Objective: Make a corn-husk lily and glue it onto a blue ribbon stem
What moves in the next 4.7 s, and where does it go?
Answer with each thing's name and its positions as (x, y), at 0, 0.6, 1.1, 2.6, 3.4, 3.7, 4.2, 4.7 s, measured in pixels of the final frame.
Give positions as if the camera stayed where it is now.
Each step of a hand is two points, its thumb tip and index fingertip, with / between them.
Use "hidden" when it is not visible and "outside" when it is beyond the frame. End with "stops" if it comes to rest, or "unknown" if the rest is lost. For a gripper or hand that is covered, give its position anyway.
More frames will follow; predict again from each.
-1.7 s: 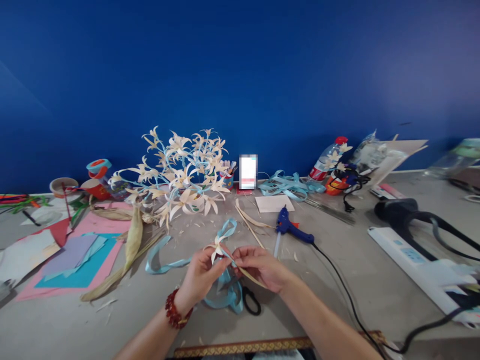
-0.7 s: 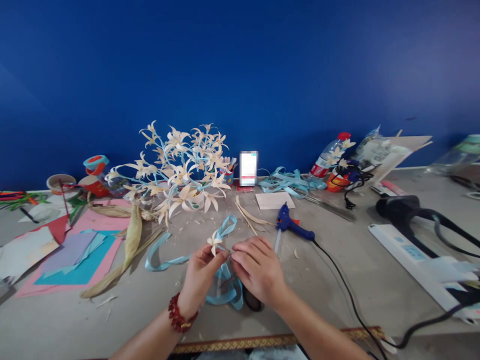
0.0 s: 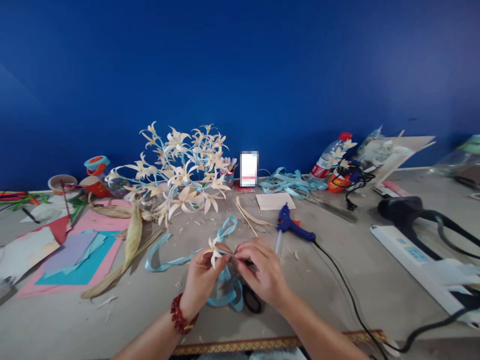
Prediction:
corn-husk lily with blue stem: (214, 250) (213, 252) (213, 256) (201, 255) (202, 267) stops
blue hot glue gun: (289, 223) (289, 223) (289, 223) (324, 222) (282, 281) stops
left hand: (229, 254)/(230, 258) (229, 255)/(231, 254) (229, 257)/(231, 256) (217, 255)/(222, 255) (217, 264)/(224, 264) stops
right hand: (239, 259)/(236, 261) (240, 258)/(237, 260) (240, 257)/(239, 259) (309, 235)/(305, 235) (270, 291)/(270, 286) (267, 290)/(271, 288) stops

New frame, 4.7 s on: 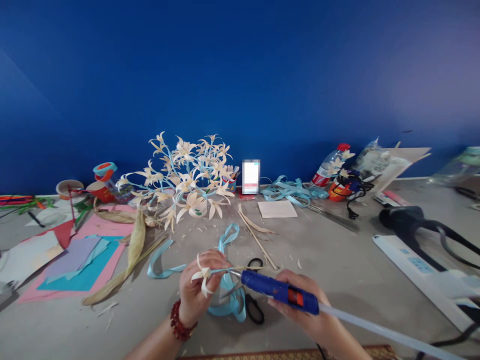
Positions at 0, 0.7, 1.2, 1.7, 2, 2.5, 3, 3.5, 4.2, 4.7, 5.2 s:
corn-husk lily with blue stem: (205, 273) (201, 267) (200, 265) (202, 260) (199, 258) (196, 247) (197, 244) (199, 245) (200, 243) (199, 244) (199, 240)
blue hot glue gun: (283, 290) (281, 295) (279, 295) (278, 294) (280, 267) (294, 232) stops
long wooden stick: (259, 243) (259, 243) (259, 243) (259, 243) (259, 243) (259, 243) (258, 240) (274, 233) (282, 222) (304, 216) (272, 250)
light blue ribbon: (227, 281) (226, 279) (226, 279) (226, 277) (226, 276) (225, 272) stops
thin curved corn-husk strip: (254, 225) (254, 225) (254, 225) (254, 225) (254, 225) (254, 225) (254, 225) (249, 207) stops
left hand: (220, 271)/(226, 271) (218, 266)/(224, 268) (217, 264)/(223, 267) (219, 261)/(224, 265) (217, 261)/(221, 263) (213, 252)/(213, 252) (212, 250)/(211, 250) (214, 250)/(213, 250) (215, 250)/(215, 250) (214, 250)/(214, 250) (213, 246)/(213, 248)
right hand: (269, 296)/(278, 295) (273, 298)/(277, 296) (274, 295)/(276, 296) (272, 298)/(269, 286) (283, 272)/(279, 260) (307, 240)/(302, 229) (261, 244)/(262, 245) (276, 232)/(271, 232) (289, 226)/(282, 223) (303, 216)/(301, 214) (273, 250)/(263, 246)

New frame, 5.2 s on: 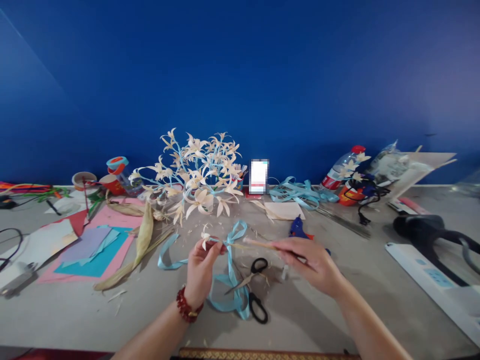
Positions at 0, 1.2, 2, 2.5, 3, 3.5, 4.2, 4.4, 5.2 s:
corn-husk lily with blue stem: (205, 236) (206, 240) (207, 246) (207, 247) (207, 246) (207, 245) stops
long wooden stick: (281, 250) (269, 252) (269, 255) stops
right hand: (280, 250)/(269, 246) (260, 254)/(256, 255) (261, 255)/(257, 258) (262, 255)/(255, 245) (264, 255)/(252, 237) (265, 258)/(249, 253) stops

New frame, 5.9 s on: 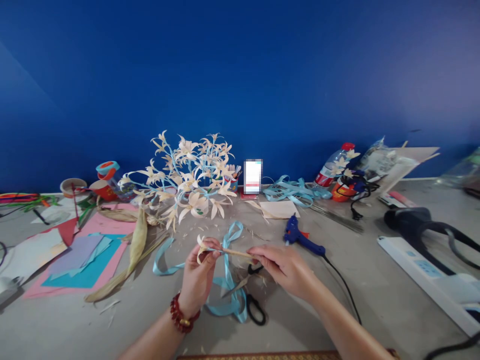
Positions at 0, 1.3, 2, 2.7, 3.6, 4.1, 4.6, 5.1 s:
corn-husk lily with blue stem: (203, 246) (204, 248) (204, 243) (218, 255) (218, 249) (217, 247) (214, 247) (211, 244)
long wooden stick: (265, 259) (263, 273) (277, 251) (250, 261) (259, 258) (263, 270) (289, 251) (348, 288)
light blue ribbon: (228, 271) (228, 274) (228, 272) (229, 284) (229, 280) stops
left hand: (219, 251)/(215, 249) (220, 253)/(218, 254) (217, 248)/(214, 247) (232, 260)/(229, 253) (231, 258)/(228, 256) (230, 258)/(227, 260) (228, 256)/(226, 255) (225, 251)/(222, 254)
right hand: (259, 257)/(248, 256) (249, 270)/(252, 281) (261, 251)/(260, 250) (241, 266)/(239, 264) (236, 260)/(241, 260) (241, 269)/(245, 269) (276, 247)/(269, 247) (326, 277)/(314, 272)

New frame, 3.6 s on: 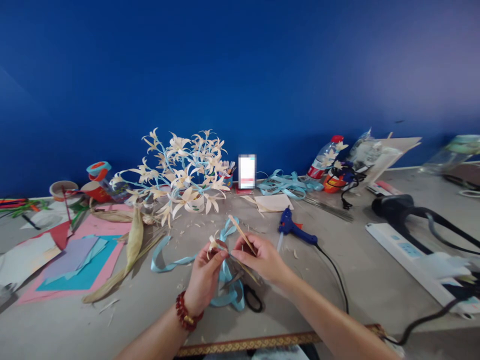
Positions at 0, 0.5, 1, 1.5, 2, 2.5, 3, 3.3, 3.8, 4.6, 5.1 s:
corn-husk lily with blue stem: (214, 243) (213, 241) (210, 242) (207, 239) (205, 237) (197, 236) (198, 237) (197, 236) (195, 241) (199, 247) (201, 242)
long wooden stick: (251, 247) (255, 257) (279, 238) (336, 271) (338, 303) stops
black-handled scissors: (248, 290) (248, 290) (248, 290) (248, 290) (246, 279) (265, 251) (266, 246) (256, 256) (235, 280) (232, 269) (248, 274)
left hand: (226, 251)/(224, 250) (226, 251)/(223, 253) (223, 249)/(222, 249) (220, 244)/(218, 247) (218, 242)/(216, 243) (210, 240)/(208, 242) (212, 240)/(209, 239) (209, 239)/(206, 239) (209, 241)/(204, 243) (215, 246)/(211, 248) (215, 245)/(214, 244)
right hand: (232, 252)/(237, 253) (236, 261)/(240, 261) (270, 238)/(264, 239) (318, 264)/(307, 260) (257, 264)/(252, 264) (276, 243)/(265, 235) (270, 260)/(257, 252) (265, 268)/(251, 263) (237, 284)/(238, 296) (230, 276)/(236, 289) (242, 284)/(255, 292)

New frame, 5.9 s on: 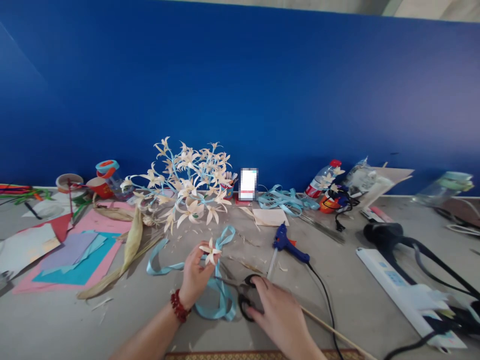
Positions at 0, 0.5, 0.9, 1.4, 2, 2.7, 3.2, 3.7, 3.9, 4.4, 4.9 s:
corn-husk lily with blue stem: (211, 251) (215, 253) (227, 243) hidden hidden hidden hidden hidden hidden hidden hidden
long wooden stick: (324, 324) (324, 324) (324, 324) (324, 324) (324, 324) (324, 324) (324, 324) (301, 297) (304, 290) (311, 301) (311, 301)
light blue ribbon: (217, 276) (219, 278) (223, 282) (219, 274) (218, 273) (217, 274) (209, 262) (184, 260) (169, 259) stops
left hand: (219, 257)/(218, 254) (222, 258)/(223, 258) (225, 262)/(227, 253) (215, 250)/(219, 256) (218, 250)/(218, 252) (212, 266)/(219, 264) (175, 257)/(180, 252) (188, 264)/(194, 268) (163, 259)/(173, 256) (170, 262)/(174, 255) (172, 263)/(180, 252)
right hand: (257, 305)/(252, 287) (233, 267)/(230, 262) (236, 253)/(237, 254) (238, 216)/(236, 220) (235, 217)/(231, 217) (267, 282)/(255, 272) (261, 267)/(256, 264) (309, 306)/(296, 299) (302, 292)/(293, 289) (300, 257)/(293, 244) (307, 249)/(296, 237)

